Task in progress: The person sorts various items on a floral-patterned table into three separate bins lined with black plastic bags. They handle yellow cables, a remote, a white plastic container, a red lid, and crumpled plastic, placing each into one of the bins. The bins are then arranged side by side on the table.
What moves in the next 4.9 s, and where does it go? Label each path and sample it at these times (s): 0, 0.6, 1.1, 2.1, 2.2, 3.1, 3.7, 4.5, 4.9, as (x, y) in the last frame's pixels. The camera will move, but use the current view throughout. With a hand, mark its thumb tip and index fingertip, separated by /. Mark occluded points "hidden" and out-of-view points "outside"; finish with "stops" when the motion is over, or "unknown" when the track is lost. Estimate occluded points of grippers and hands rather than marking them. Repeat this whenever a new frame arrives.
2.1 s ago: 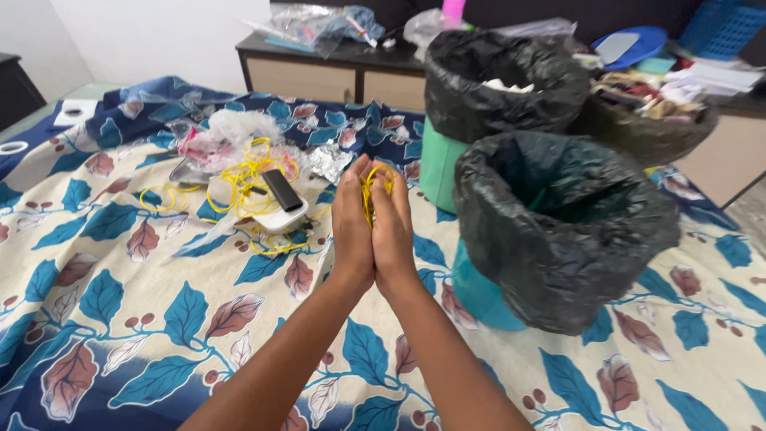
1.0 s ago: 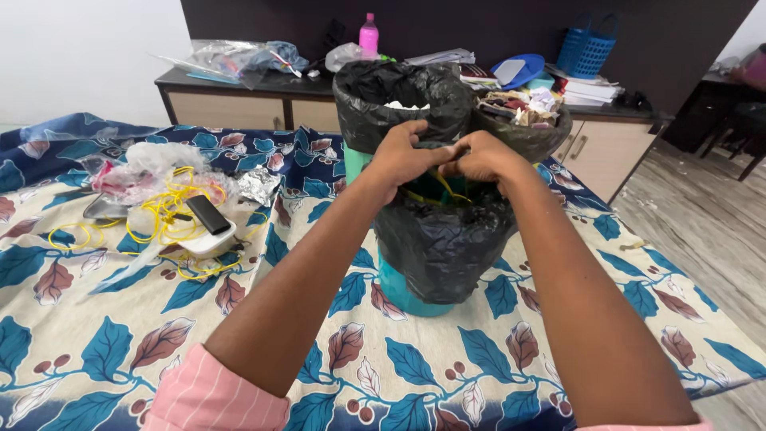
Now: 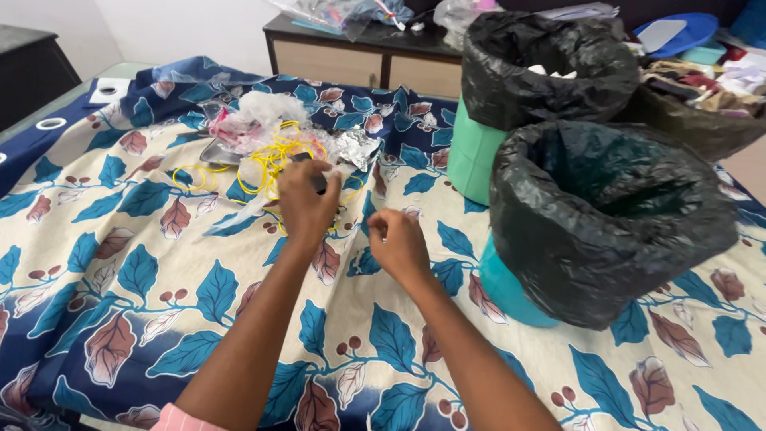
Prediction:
black remote: (311, 174) (317, 170) (393, 217) (397, 225) (396, 226) (381, 206) (507, 113) hidden hidden
looped yellow cable: (268, 163) (268, 163) (268, 163) (268, 163) (268, 163) (329, 144) (503, 6) (591, 188) hidden
left hand: (337, 173)/(326, 168) (327, 183)/(310, 170) (374, 230)/(383, 197) (304, 176)/(294, 166) (307, 173)/(283, 145) (337, 126)/(340, 134) outside (589, 137)/(588, 126) (529, 120)/(532, 108)
right hand: (373, 227)/(372, 224) (377, 239)/(377, 235) (404, 214)/(408, 203) (407, 212)/(403, 214) (405, 212)/(401, 214) (400, 187)/(392, 184) (539, 58)/(535, 36) (653, 118)/(636, 93) (563, 115)/(553, 96)

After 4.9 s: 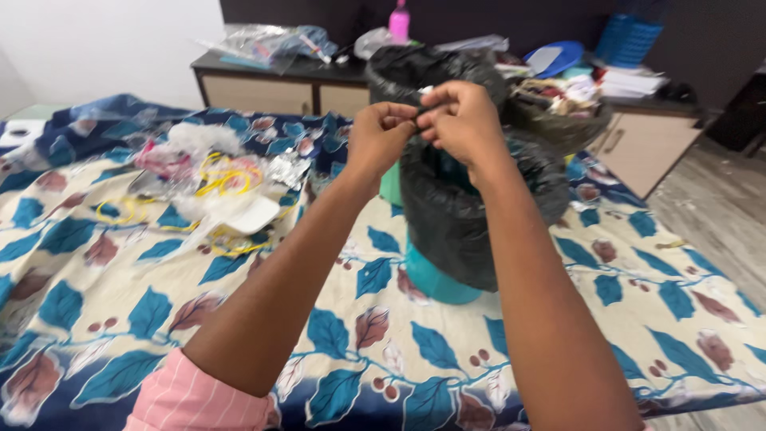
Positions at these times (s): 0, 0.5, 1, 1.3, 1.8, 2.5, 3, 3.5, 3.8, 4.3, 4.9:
white plastic container: (251, 214) (251, 214) (249, 203) (292, 179) (416, 106) hidden hidden hidden hidden hidden hidden
crumpled white and black plastic bags: (218, 213) (218, 213) (218, 213) (218, 213) (218, 213) (218, 213) (218, 213) (239, 175) (243, 177) (249, 160) (279, 177)
left hand: (412, 125)/(414, 115) (276, 217)/(271, 200) (250, 218)/(250, 207) (272, 174)/(268, 176) (378, 100)/(361, 79) (312, 175)/(307, 162) (269, 223)/(253, 207) (260, 221)/(239, 193) (236, 204)/(246, 192) (273, 190)/(274, 163) (313, 233)/(285, 164)
right hand: (430, 118)/(423, 105) (305, 228)/(305, 220) (313, 242)/(314, 232) (311, 204)/(332, 179) (448, 125)/(464, 96) (344, 163)/(334, 156) (292, 238)/(287, 237) (294, 240)/(290, 240) (297, 241)/(292, 241) (289, 207)/(302, 183) (310, 185)/(307, 175)

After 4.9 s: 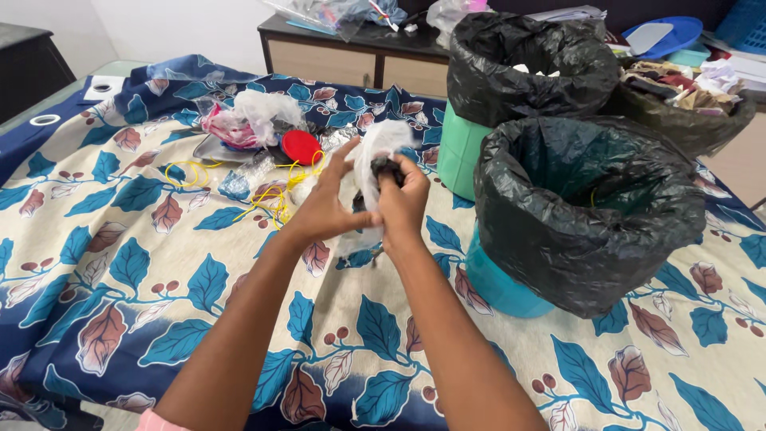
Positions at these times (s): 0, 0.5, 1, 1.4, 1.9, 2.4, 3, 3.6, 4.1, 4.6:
crumpled white and black plastic bags: (381, 170) (400, 168) (403, 183) (388, 207) (394, 184) (440, 88) (610, 98) (573, 148) (552, 177) (552, 177)
crumpled clear plastic wrap: (311, 186) (333, 183) (334, 145) (352, 201) (324, 206) (353, 206) (389, 205) (389, 205) (364, 223) (363, 237)
left hand: (379, 222)/(356, 142) (331, 211)/(332, 197) (323, 138)/(315, 121) (325, 166)/(341, 157) (333, 172)/(357, 156) (398, 75)/(430, 62) (603, 75)/(614, 92) (491, 133)/(490, 118) (355, 182)/(360, 171) (337, 199)/(346, 187)
right hand: (380, 168)/(377, 155) (458, 129)/(435, 127) (444, 144)/(426, 138) (421, 169)/(400, 167) (438, 147)/(421, 149) (489, 74)/(477, 55) (652, 64)/(633, 60) (556, 95)/(552, 89) (354, 225)/(391, 166) (375, 240)/(386, 194)

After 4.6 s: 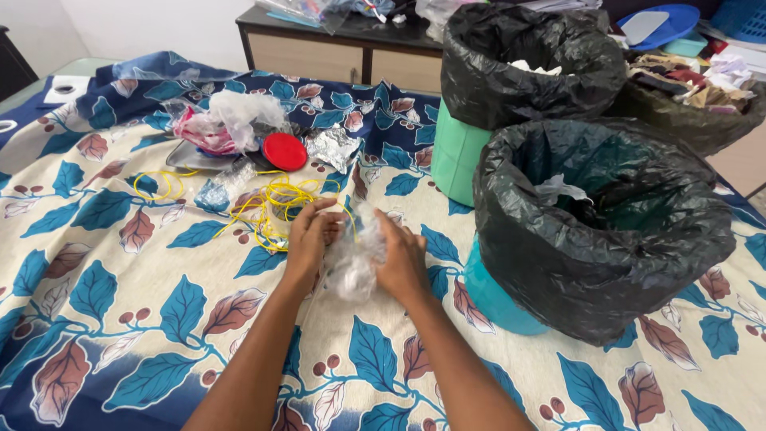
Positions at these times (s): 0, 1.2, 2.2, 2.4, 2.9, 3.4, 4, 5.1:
crumpled clear plastic wrap: (356, 257) (391, 208) (585, 188) stops
long tangled yellow cable: (273, 206) (273, 206) (273, 206) (273, 206) (297, 209) (299, 203) (391, 227) (388, 235)
roll of tape: (285, 211) (285, 211) (285, 211) (285, 211) (285, 211) (285, 211) (285, 211) (346, 198)
left hand: (325, 215)/(334, 201) (351, 205)/(359, 184) (563, 147)/(561, 129) (462, 152)/(455, 133) (275, 214)/(293, 194) (282, 193)/(291, 194) (374, 215)/(378, 215) (362, 220)/(330, 169)
right hand: (368, 258)/(379, 208) (392, 216)/(411, 186) (606, 132)/(623, 97) (472, 154)/(468, 140) (353, 242)/(352, 232) (366, 241)/(364, 232) (434, 217)/(407, 192) (378, 225)/(380, 211)

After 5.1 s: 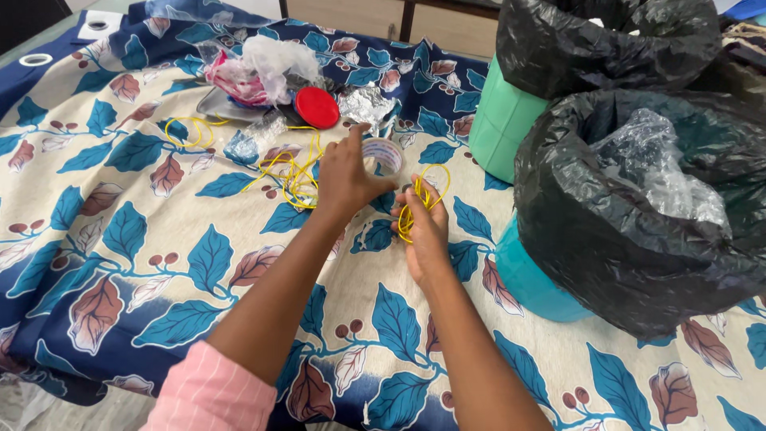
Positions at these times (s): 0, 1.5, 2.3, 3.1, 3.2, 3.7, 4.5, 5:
long tangled yellow cable: (419, 204) (411, 193) (433, 213) (418, 217) (405, 214) (417, 219) (432, 214) (454, 211)
left hand: (393, 185)/(365, 127) (407, 188)/(399, 172) (335, 166)/(332, 160) (387, 162)/(386, 174) (393, 171)/(392, 180) (394, 194)/(395, 194) (389, 200)/(374, 204) (348, 174)/(346, 174)
right hand: (410, 191)/(413, 177) (430, 186)/(417, 163) (441, 193)/(430, 192) (428, 186)/(415, 190) (407, 185)/(400, 189) (426, 188)/(406, 191) (419, 199)/(442, 190) (447, 199)/(467, 190)

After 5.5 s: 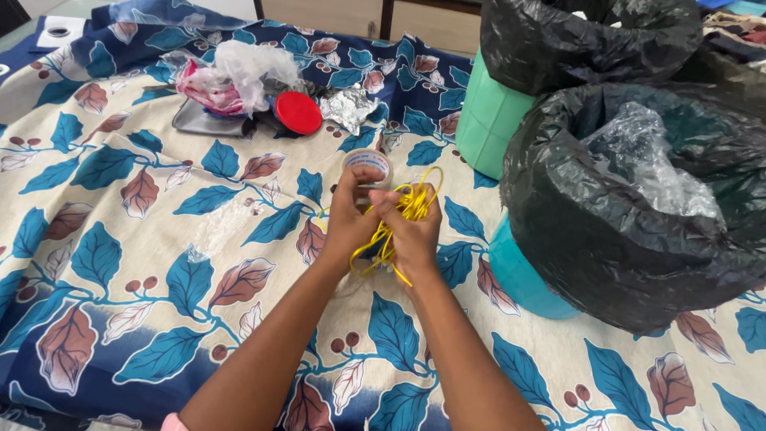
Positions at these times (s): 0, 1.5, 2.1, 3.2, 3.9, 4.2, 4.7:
long tangled yellow cable: (401, 218) (715, 73) (631, 192) stops
small crumpled paper scraps: hidden hidden hidden hidden (398, 232) (408, 238) (696, 69)
left hand: (395, 196)/(381, 178) (546, 50)/(609, 33) (640, 130)/(638, 124) (367, 227)/(362, 222) (391, 239)/(387, 229) (394, 224)/(386, 211) (336, 201)/(329, 191)
right hand: (380, 195)/(402, 194) outside (621, 182)/(642, 140) (369, 274)/(377, 245) (409, 211)/(392, 216) (411, 213)/(399, 211) (710, 12)/(701, 11)

